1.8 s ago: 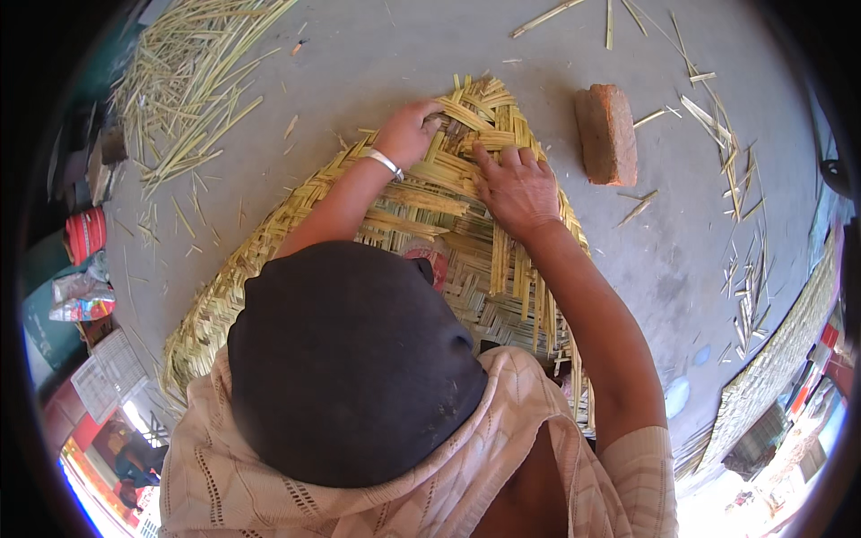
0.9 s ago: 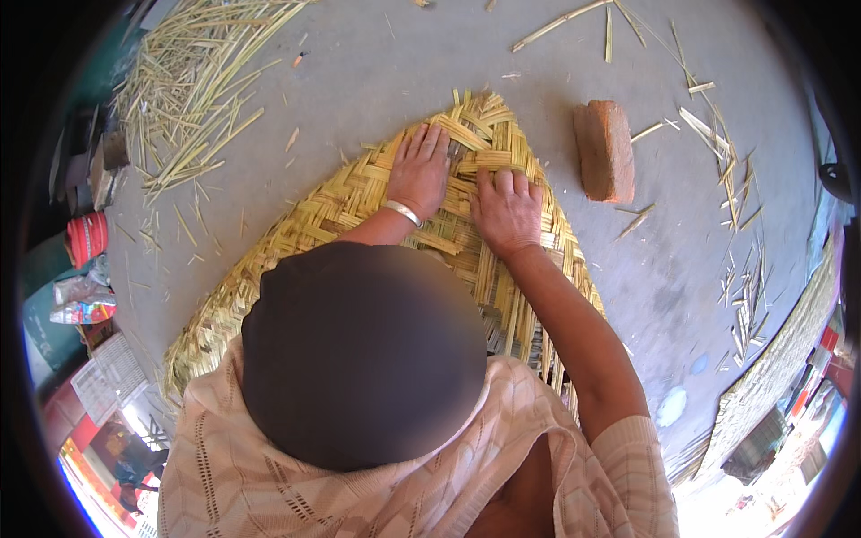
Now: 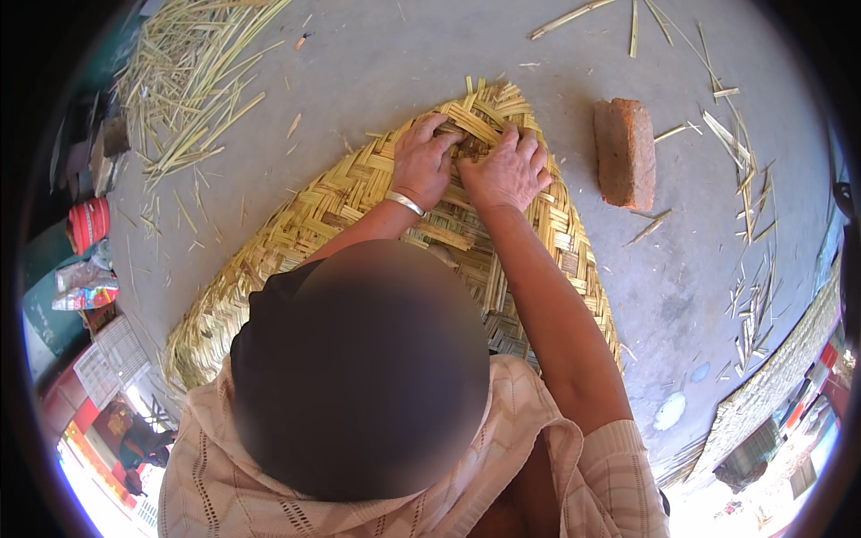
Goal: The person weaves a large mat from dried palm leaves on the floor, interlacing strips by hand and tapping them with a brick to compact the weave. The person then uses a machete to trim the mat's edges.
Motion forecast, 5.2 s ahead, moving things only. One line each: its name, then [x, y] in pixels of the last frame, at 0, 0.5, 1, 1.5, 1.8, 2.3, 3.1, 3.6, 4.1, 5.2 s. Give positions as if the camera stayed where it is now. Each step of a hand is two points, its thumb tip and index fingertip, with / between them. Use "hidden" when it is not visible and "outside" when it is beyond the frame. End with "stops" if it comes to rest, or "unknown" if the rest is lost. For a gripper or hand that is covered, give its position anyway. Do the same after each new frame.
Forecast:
left hand: [441, 148]/[455, 135] [428, 123]/[435, 114] [427, 119]/[434, 112] [431, 143]/[437, 136] [452, 138]/[451, 124] [503, 133]/[489, 99] [520, 144]/[498, 87] [523, 147]/[500, 83] stops
right hand: [471, 163]/[513, 127] [460, 155]/[513, 121] [455, 155]/[512, 115] [486, 166]/[521, 128] [511, 201]/[519, 178] [508, 210]/[507, 181] [538, 223]/[544, 202] [521, 226]/[523, 201] [519, 229]/[526, 199] [531, 231]/[536, 203]

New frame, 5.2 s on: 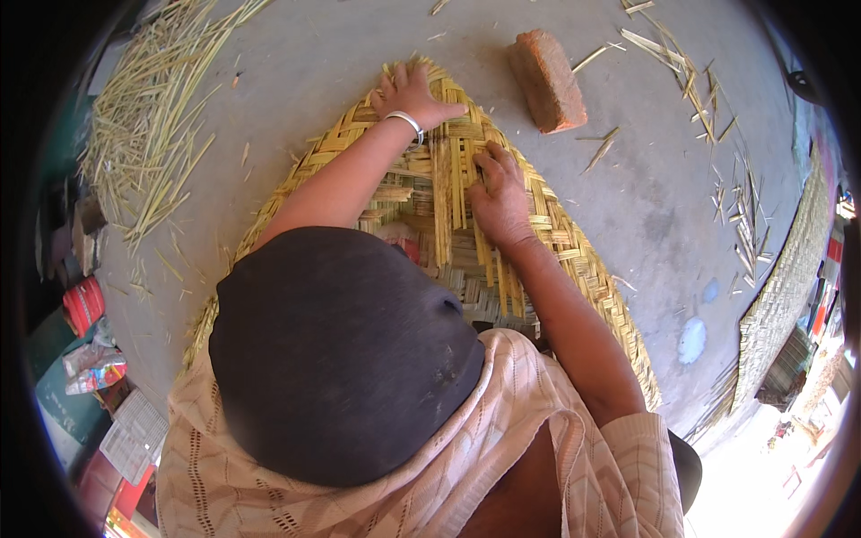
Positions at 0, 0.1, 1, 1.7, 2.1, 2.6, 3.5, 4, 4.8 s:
red clay brick: [548, 82] [548, 82] [548, 82] [548, 82] [548, 82] [548, 82] [548, 80] [588, 27] [405, 85]
left hand: [460, 111]/[419, 61] [463, 113]/[421, 64] [472, 115]/[422, 63] [468, 115]/[425, 63] [460, 104]/[422, 67] [375, 104]/[395, 53] [434, 239]/[457, 216] [432, 234]/[455, 218] [437, 232]/[459, 218]
right hand: [480, 184]/[478, 157] [480, 184]/[478, 157] [482, 182]/[484, 153] [474, 187]/[472, 157] [488, 225]/[496, 183] [471, 236]/[484, 190] [538, 91]/[574, 49] [564, 64]/[654, 13] [408, 106]/[395, 39]

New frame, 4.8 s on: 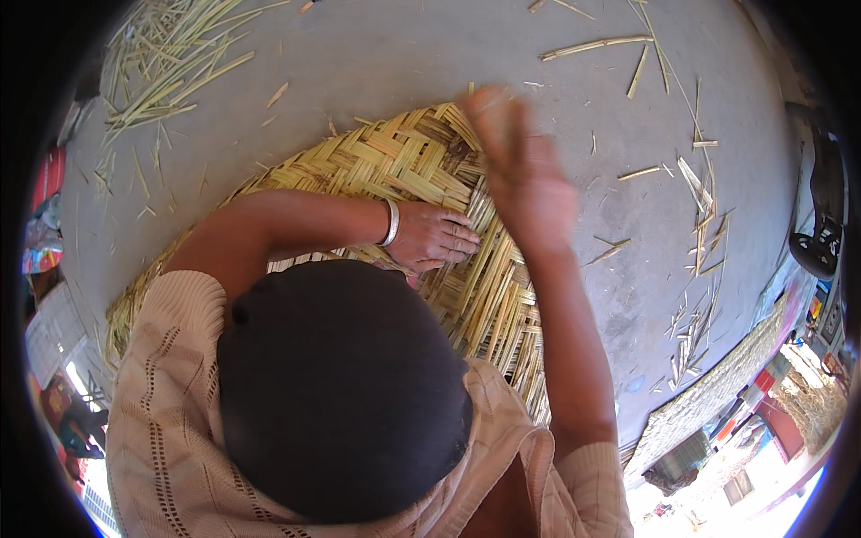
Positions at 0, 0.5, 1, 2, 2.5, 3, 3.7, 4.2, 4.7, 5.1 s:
red clay brick: [498, 132] [538, 43] [493, 75] [520, 134] [534, 187] [572, 226] [532, 207] stops
left hand: [438, 262]/[462, 257] [442, 266]/[466, 259] [441, 266]/[466, 258] [435, 262]/[461, 257] [432, 259]/[459, 254] [435, 257]/[461, 252] [459, 213]/[451, 209] [473, 207]/[463, 206] [463, 206]/[444, 206] [463, 212]/[429, 205]
right hand: [491, 155]/[524, 87] [507, 105]/[564, 15] [494, 109]/[534, 35] [515, 170]/[558, 121] [523, 218]/[573, 168] [555, 249]/[620, 217] [521, 236]/[572, 203] stops

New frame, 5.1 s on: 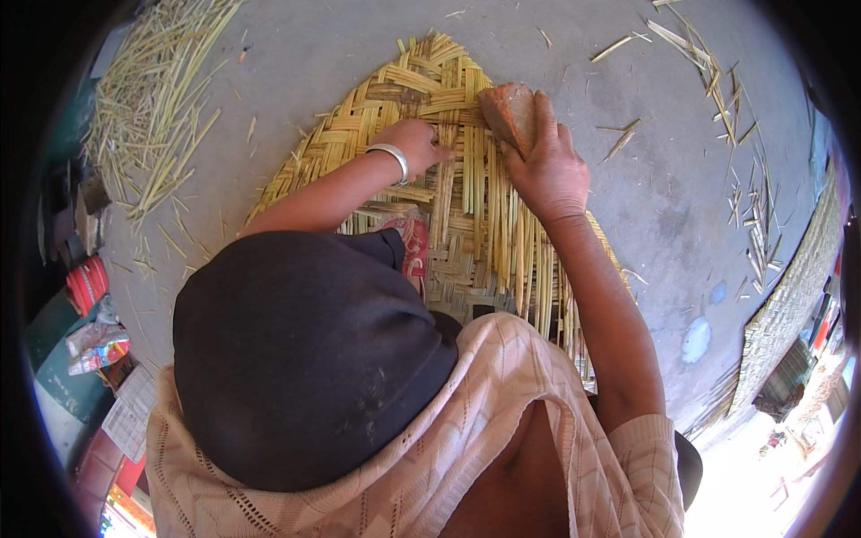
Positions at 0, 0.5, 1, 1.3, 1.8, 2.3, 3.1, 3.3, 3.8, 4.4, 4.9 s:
red clay brick: [510, 118] [517, 115] [537, 123] [534, 119] [552, 181] [535, 200] [538, 213] [535, 213] [531, 206] [530, 204] [554, 236]
left hand: [452, 156]/[419, 163] [466, 139]/[442, 130] [476, 99]/[446, 98] [468, 88]/[442, 90] [438, 77]/[409, 79] [366, 177]/[358, 161] [356, 190]/[359, 176] [357, 189]/[358, 171] [382, 185]/[370, 174] [379, 537]/[368, 510] [412, 502]/[389, 485]
right hand: [510, 150]/[544, 96] [512, 145]/[554, 95] [530, 136]/[577, 101] [528, 134]/[573, 97] [565, 214]/[578, 153] [552, 243]/[560, 189] [554, 252]/[562, 204] [549, 245]/[563, 197] [548, 234]/[559, 195] [539, 236]/[554, 196] [559, 273]/[583, 241]

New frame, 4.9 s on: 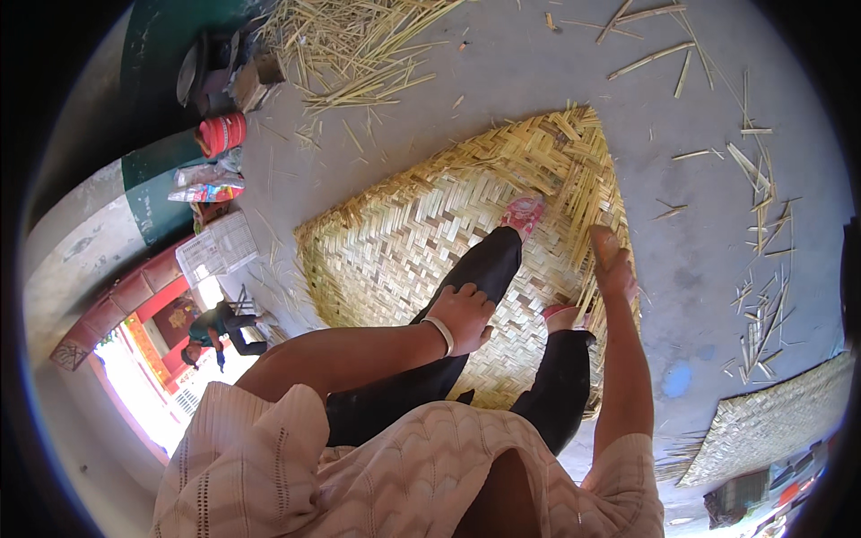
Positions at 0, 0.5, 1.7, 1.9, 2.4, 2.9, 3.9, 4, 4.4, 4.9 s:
red clay brick: [604, 246] [605, 387] [601, 477] [599, 488] hidden hidden hidden hidden hidden hidden
left hand: [485, 328]/[479, 315] [488, 319]/[482, 303] [403, 323]/[418, 323] [381, 325]/[388, 316] [337, 299]/[342, 297] [286, 278]/[286, 284] [381, 123]/[380, 137] [392, 111]/[389, 127] [534, 103]/[523, 122] outside
right hand: [598, 266]/[619, 256] [591, 404]/[615, 399] [573, 487]/[612, 488] [570, 489]/[610, 489] [570, 492]/[611, 489] [587, 488]/[625, 481] [817, 340]/[815, 326] [822, 328]/[819, 315] unknown

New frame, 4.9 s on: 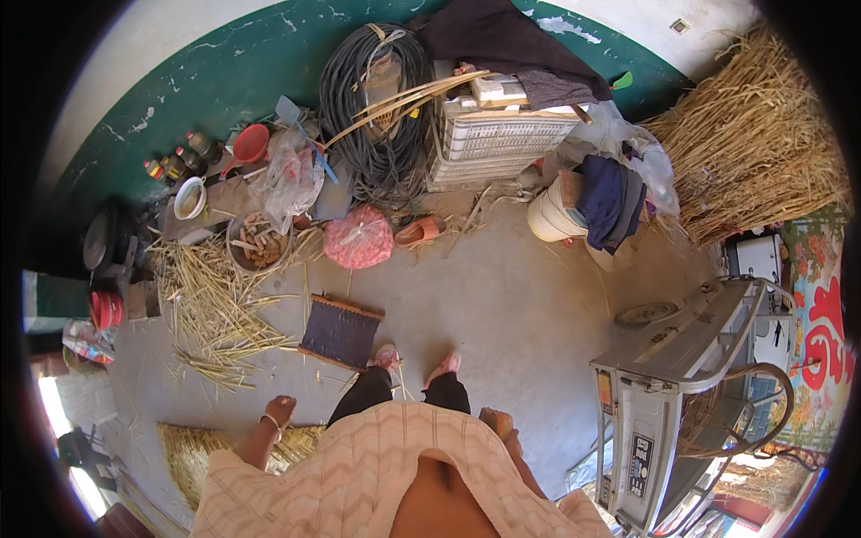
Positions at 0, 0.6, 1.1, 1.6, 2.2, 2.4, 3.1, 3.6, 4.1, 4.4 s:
red clay brick: [494, 420] [549, 362] [558, 262] [494, 220] [450, 216] [444, 210] [439, 204] stops
dark curved machete: hidden hidden hidden [445, 99] [445, 99] [445, 99] [445, 99] [447, 104] [453, 104] [462, 155]
left hand: [294, 400]/[292, 402] [391, 414]/[382, 412] [448, 313]/[412, 315] [485, 300]/[448, 312] [498, 327]/[460, 339] [496, 329]/[459, 340] [475, 311]/[440, 323] [470, 308]/[440, 326] [481, 328]/[481, 347] [566, 360]/[562, 367]
right hand: [480, 429]/[496, 423] [546, 379]/[564, 365] [558, 274]/[568, 258] [504, 229]/[505, 214] [462, 220]/[457, 209] [456, 209]/[448, 196] [447, 174]/[443, 174] [450, 104]/[437, 110] [461, 120]/[454, 124] [496, 179]/[487, 182]

